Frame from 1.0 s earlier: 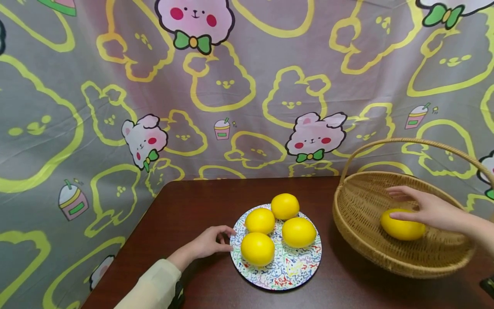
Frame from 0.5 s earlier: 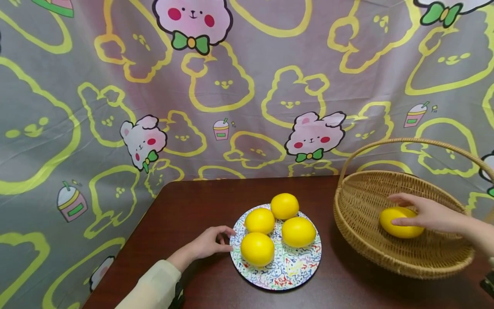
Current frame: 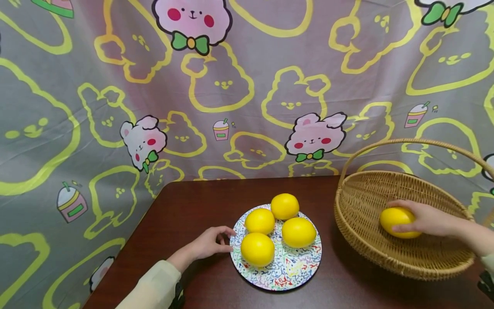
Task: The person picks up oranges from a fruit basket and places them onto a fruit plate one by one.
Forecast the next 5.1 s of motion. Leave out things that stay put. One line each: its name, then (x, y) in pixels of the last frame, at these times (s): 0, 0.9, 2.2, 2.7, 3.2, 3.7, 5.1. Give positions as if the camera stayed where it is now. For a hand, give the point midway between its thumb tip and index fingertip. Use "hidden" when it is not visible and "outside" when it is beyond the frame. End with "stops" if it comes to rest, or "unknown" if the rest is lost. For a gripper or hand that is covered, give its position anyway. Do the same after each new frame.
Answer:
yellow-orange citrus fruit: (401, 222) (401, 224) (396, 210) (393, 206) (391, 205) (384, 208) (335, 228)
right hand: (390, 218) (390, 222) (388, 207) (384, 202) (380, 202) (374, 205) (324, 227)

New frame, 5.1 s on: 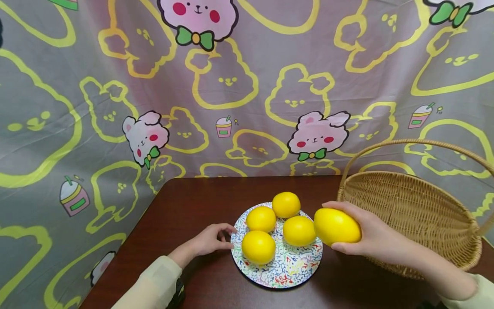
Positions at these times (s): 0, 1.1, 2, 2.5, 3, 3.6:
yellow-orange citrus fruit: (337, 227) (305, 251) (293, 260) (292, 255) (293, 255) (297, 254)
right hand: (326, 226) (296, 250) (286, 260) (284, 255) (286, 255) (294, 251)

